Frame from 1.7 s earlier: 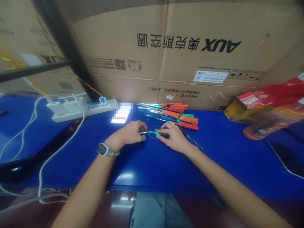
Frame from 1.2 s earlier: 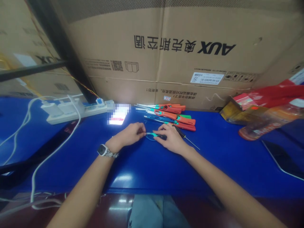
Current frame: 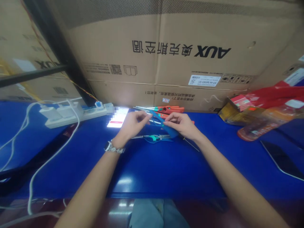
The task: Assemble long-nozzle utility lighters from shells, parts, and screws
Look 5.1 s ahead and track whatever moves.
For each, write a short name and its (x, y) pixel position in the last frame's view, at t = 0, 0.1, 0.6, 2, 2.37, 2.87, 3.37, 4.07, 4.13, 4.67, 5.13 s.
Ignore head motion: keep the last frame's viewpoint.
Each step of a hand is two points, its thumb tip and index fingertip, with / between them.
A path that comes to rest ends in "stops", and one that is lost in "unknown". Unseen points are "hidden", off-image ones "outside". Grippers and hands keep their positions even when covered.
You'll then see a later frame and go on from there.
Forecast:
blue long-nozzle lighter body: (155, 137) (155, 137) (155, 137) (150, 140) (152, 139) (152, 138) (151, 132) (152, 125) (152, 125) (149, 125) (152, 120)
blue lighter shell half: (164, 125) (164, 129) (161, 136) (157, 137) (158, 137) (159, 136) (157, 134) (156, 129) (156, 130) (154, 130) (149, 122)
left hand: (152, 115)/(150, 120) (153, 116)/(148, 124) (152, 127)/(145, 133) (148, 138)/(148, 135) (151, 139)/(150, 137) (148, 138)/(150, 136) (147, 132)/(151, 131) (155, 116)/(155, 121) (155, 115)/(154, 121) (149, 110)/(152, 117) (162, 122)/(157, 127)
right hand: (163, 123)/(166, 123) (163, 127)/(165, 125) (161, 133)/(158, 131) (154, 144)/(153, 136) (154, 145)/(154, 138) (156, 138)/(156, 136) (156, 136)/(158, 136) (154, 131)/(154, 130) (154, 131)/(154, 131) (151, 135)/(152, 138) (159, 126)/(161, 135)

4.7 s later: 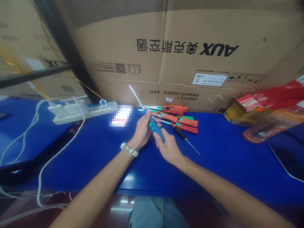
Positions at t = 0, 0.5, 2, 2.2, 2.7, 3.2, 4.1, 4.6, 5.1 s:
blue long-nozzle lighter body: (152, 124) (155, 119) (159, 129) (157, 129) (158, 128) (152, 122) (153, 128) (153, 124) (145, 136)
blue lighter shell half: (156, 129) (152, 121) hidden hidden hidden (152, 135) (159, 131) (158, 127) (160, 130)
left hand: (152, 109)/(155, 116) (165, 121)/(160, 126) (162, 131)/(161, 131) (160, 131)/(159, 133) (160, 131)/(159, 132) (162, 107)/(154, 116) (152, 117)/(161, 121) (142, 122)/(149, 127) (165, 126)/(165, 128)
right hand: (154, 134)/(154, 137) (162, 125)/(163, 134) (169, 119)/(169, 124) (166, 120)/(166, 124) (165, 121)/(165, 125) (167, 127)/(167, 131) (161, 135)/(164, 137) (160, 131)/(160, 132) (158, 138)/(155, 139)

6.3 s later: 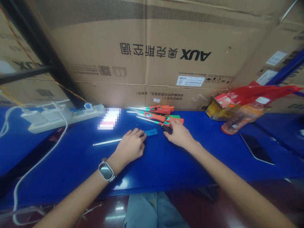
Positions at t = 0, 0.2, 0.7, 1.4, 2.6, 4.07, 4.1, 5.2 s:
blue long-nozzle lighter body: (142, 135) (142, 135) (138, 135) (133, 135) (133, 135) (146, 131) stops
black and yellow screwdriver: (170, 132) (169, 131) (153, 115) (147, 117) (171, 117) (168, 116) (168, 117) (159, 116)
left hand: (142, 142)/(146, 137) (143, 142)/(146, 138) (136, 135)/(139, 135) (127, 126)/(132, 129) (154, 127)/(153, 126) (154, 132)/(156, 122) (155, 133)/(156, 122) (154, 135)/(154, 130)
right hand: (166, 132)/(168, 128) (168, 134)/(169, 132) (145, 108)/(150, 115) (139, 114)/(138, 119) (163, 112)/(161, 118) (160, 111)/(160, 122) (161, 111)/(160, 122) (151, 112)/(155, 124)

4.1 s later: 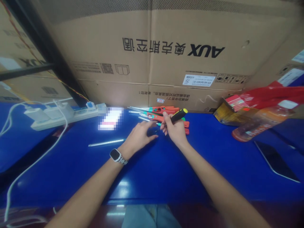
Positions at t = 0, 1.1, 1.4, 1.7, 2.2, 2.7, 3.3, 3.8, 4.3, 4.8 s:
black and yellow screwdriver: (171, 120) (162, 118) (157, 117) (158, 117) stops
left hand: (157, 136)/(158, 124) (155, 137)/(156, 132) (155, 138)/(156, 131) (155, 138)/(156, 131) (155, 137)/(156, 131) (158, 128)/(155, 127) (158, 128)/(159, 130) (157, 125)/(159, 127) (159, 125)/(158, 126) (161, 126)/(158, 124)
right hand: (164, 113)/(163, 125) (153, 113)/(157, 127) (149, 113)/(153, 122) (150, 113)/(155, 123) (149, 113)/(155, 123) (151, 112)/(153, 117) (154, 119)/(154, 116) (153, 121)/(153, 116) (152, 119)/(158, 119) (153, 118)/(160, 120)

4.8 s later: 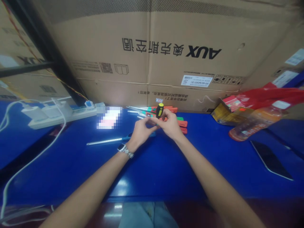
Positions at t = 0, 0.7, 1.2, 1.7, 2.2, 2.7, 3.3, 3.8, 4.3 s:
left hand: (159, 126)/(157, 124) (156, 135)/(153, 127) (154, 137)/(151, 134) stops
right hand: (151, 118)/(158, 119) (151, 119)/(153, 117) (155, 114)/(151, 116) (152, 117)/(154, 117) (152, 117)/(155, 117) (149, 117)/(158, 118) (148, 119)/(158, 118) (149, 119)/(160, 120) (154, 119)/(157, 120)

